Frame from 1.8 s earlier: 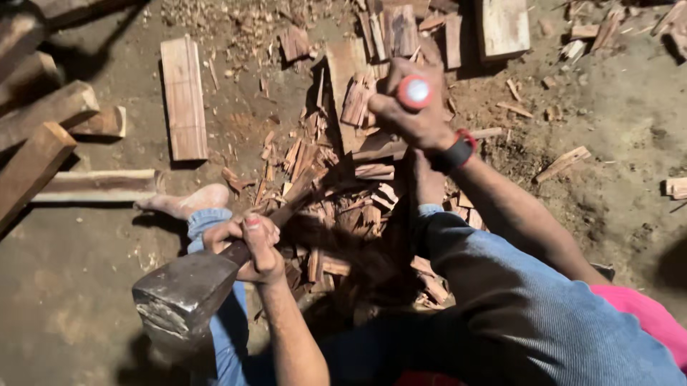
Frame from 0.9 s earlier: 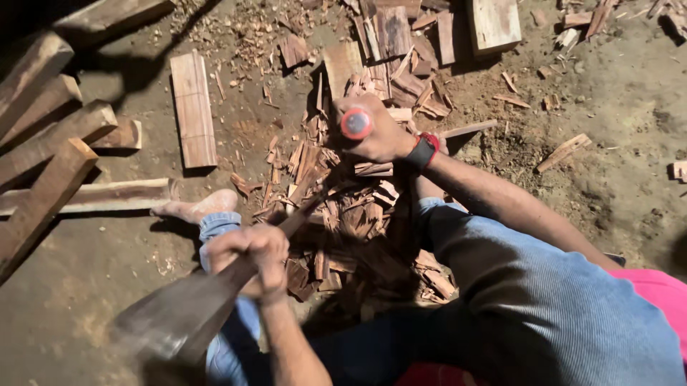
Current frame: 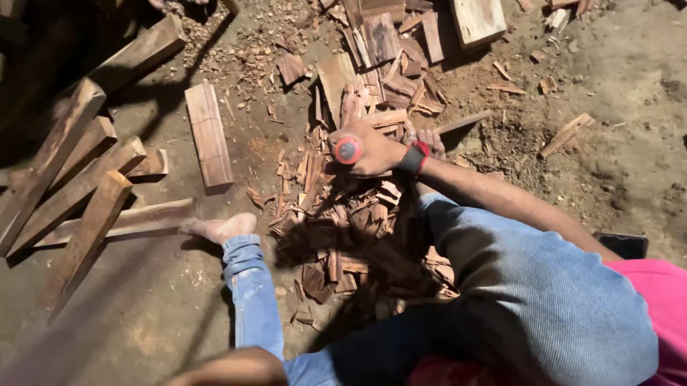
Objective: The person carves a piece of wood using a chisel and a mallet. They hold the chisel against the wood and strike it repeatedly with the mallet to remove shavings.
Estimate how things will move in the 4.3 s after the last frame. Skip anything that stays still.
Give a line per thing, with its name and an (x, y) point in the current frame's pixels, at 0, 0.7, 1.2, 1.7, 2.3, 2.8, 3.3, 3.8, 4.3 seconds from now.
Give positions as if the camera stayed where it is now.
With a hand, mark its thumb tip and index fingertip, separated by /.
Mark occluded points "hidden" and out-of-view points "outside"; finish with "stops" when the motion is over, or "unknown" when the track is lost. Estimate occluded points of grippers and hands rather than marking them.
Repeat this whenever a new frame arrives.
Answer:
steel axe with dark wooden handle: (54, 348) (225, 250) (210, 280) (212, 277) (301, 206) (239, 264) (224, 309) (220, 315) (221, 314)
chisel with red-orange handle: (347, 149) (309, 142) (331, 127) (340, 131) (369, 157) (368, 118) (356, 124) (364, 121) (354, 133)
left hand: (201, 315)/(204, 298) (299, 212)/(282, 218) (270, 229)/(258, 241) (273, 232)/(258, 239) (312, 206)/(299, 197) (306, 218)/(288, 217) (273, 246)/(265, 258) (270, 252)/(260, 262) (271, 249)/(260, 261)
right hand: (352, 168)/(336, 141) (298, 160)/(303, 150) (306, 151)/(328, 134) (319, 154)/(341, 143) (369, 170)/(352, 153) (340, 136)/(360, 128) (323, 145)/(350, 135) (331, 142)/(356, 133) (324, 153)/(354, 141)

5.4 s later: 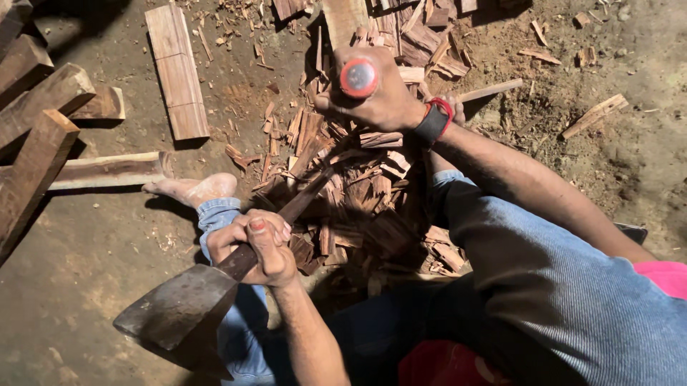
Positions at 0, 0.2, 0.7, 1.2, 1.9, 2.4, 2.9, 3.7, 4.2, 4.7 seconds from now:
steel axe with dark wooden handle: (195, 295) (196, 289) (220, 223) (37, 278) (266, 190) (194, 207) (172, 230) (159, 252) (157, 250) (229, 263)
chisel with red-orange handle: (357, 78) (357, 93) (351, 115) (341, 116) (343, 120) (298, 143) (358, 71) (379, 65) (333, 91) (353, 116)
left hand: (255, 225)/(243, 237) (264, 226)/(241, 227) (247, 210)/(237, 201) (116, 318)/(108, 269) (293, 205)/(272, 190) (286, 164)/(242, 151) (253, 178)/(231, 192) (246, 190)/(225, 206) (248, 193)/(231, 205) (174, 303)/(151, 285)
right hand: (320, 103)/(352, 92) (323, 112)/(357, 101) (325, 136)/(343, 114) (337, 134)/(340, 112) (338, 141)/(331, 113) (298, 147)/(298, 138) (324, 109)/(347, 86) (339, 88)/(366, 75) (306, 120)/(333, 100) (345, 141)/(355, 113)

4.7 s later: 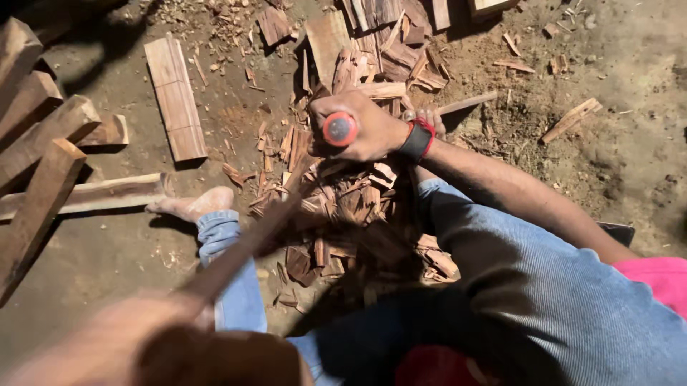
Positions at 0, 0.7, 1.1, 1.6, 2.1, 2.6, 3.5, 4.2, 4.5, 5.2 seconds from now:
steel axe with dark wooden handle: (220, 273) (88, 278) (235, 206) (181, 259) (202, 277) (205, 274) (302, 170) (277, 176) (218, 251) (184, 278)
chisel with red-orange handle: (339, 129) (337, 138) (316, 147) (370, 116) (335, 104) (335, 111) (366, 133) (354, 121) (378, 14) (372, 37)
left hand: (167, 312)/(146, 296) (97, 348)/(89, 303) (304, 211)/(291, 209) (256, 200)/(236, 212) (268, 214)/(245, 226) (274, 210)/(250, 220) (317, 189)/(302, 185) (327, 194)/(301, 171) (287, 200)/(270, 207) (253, 223)/(232, 234)
right hand: (332, 153)/(342, 126) (335, 157)/(338, 133) (316, 172)/(313, 156) (333, 143)/(353, 127) (306, 133)/(333, 107) (306, 139)/(333, 115) (347, 154)/(338, 131) (339, 103)/(341, 91) (351, 27)/(363, 5) (381, 106)/(346, 86)

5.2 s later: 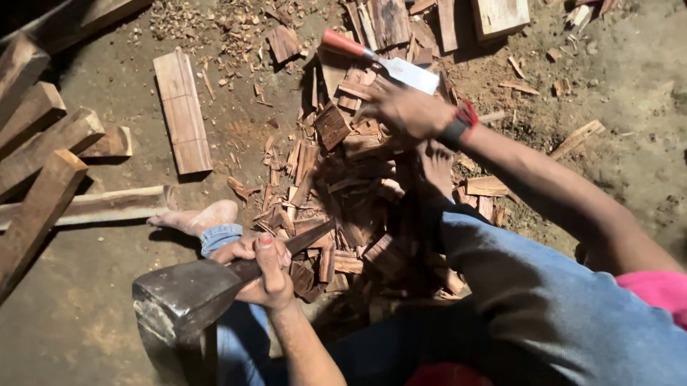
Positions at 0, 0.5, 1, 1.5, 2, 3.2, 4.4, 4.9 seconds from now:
steel axe with dark wooden handle: (193, 295) (190, 295) (180, 302) (180, 298) (188, 296) (187, 293) (178, 297) (180, 297)
chisel with red-orange handle: (380, 61) (380, 61) (380, 61) (380, 61) (358, 41) (402, 83) (410, 76) (402, 84)
notched wooden board: (413, 139) (417, 112) (413, 133) (410, 138) (458, 140) stops
right hand: (388, 124)/(354, 104) (415, 101)/(378, 87) (417, 128)/(396, 109) (410, 144)/(396, 124) (363, 47)/(336, 22) (364, 112)/(380, 70) (376, 87)/(386, 93) (362, 104)/(379, 103)

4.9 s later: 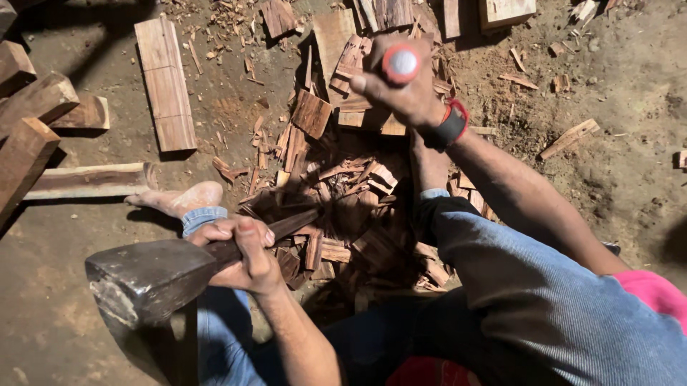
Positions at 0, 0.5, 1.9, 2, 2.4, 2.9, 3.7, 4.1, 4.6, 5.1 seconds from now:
steel axe with dark wooden handle: (156, 279) (321, 170) (201, 221) (287, 151) (30, 335) (103, 270) (74, 321) (238, 165) (233, 152) (265, 141)
chisel with red-orange handle: (400, 65) hidden (360, 120) (359, 118) (350, 112) (382, 119) (329, 108) (330, 107) (328, 104) (335, 128)
left hand: (241, 221)/(218, 231) (325, 181)/(316, 166) (290, 195)/(260, 186) (311, 178)/(301, 179) (186, 222)/(179, 221) (254, 206)/(213, 199) (212, 254)/(180, 249) (301, 186)/(281, 190) (296, 178)/(275, 178) (304, 169)/(287, 162)
right hand: (357, 85)/(374, 85) (364, 137)/(358, 107) (331, 137)/(341, 125) (334, 138)/(339, 116) (329, 131)/(349, 118) (341, 131)/(357, 121) (303, 126)/(327, 120) (308, 128)/(307, 104) (311, 128)/(315, 114) (321, 148)/(322, 132)

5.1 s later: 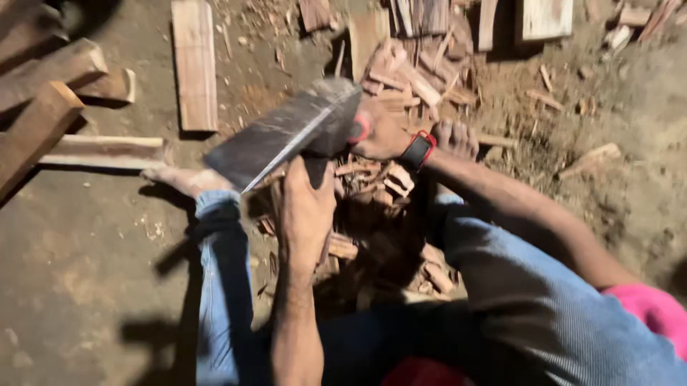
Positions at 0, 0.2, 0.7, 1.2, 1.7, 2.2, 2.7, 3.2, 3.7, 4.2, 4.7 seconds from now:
steel axe with dark wooden handle: (295, 131) (251, 153) (214, 219) (237, 219) (251, 258) (259, 202) (222, 209) (285, 184) (322, 179) (325, 164) (247, 228)
chisel with red-orange handle: (360, 127) (361, 159) (411, 100) (421, 105) (407, 128) (397, 132) (399, 131) (411, 132) (409, 134) (386, 189) (394, 132)
left hand: (329, 162)/(313, 154) (325, 161)/(302, 151) (301, 180)/(278, 184) (321, 189)/(306, 182) (340, 214)/(329, 213) (364, 210)/(345, 192) (352, 220)/(334, 198) (359, 211)/(341, 184) (357, 193)/(342, 173) (354, 176)/(343, 167) (336, 216)/(325, 204)
right hand: (344, 145)/(347, 129) (351, 166)/(365, 152) (368, 113)/(404, 110) (382, 112)/(411, 112) (375, 130)/(404, 131) (377, 146)/(381, 131) (376, 141)/(387, 132) (381, 147)/(376, 118) (384, 148)/(378, 110) (380, 197)/(385, 178) (361, 139)/(387, 136)

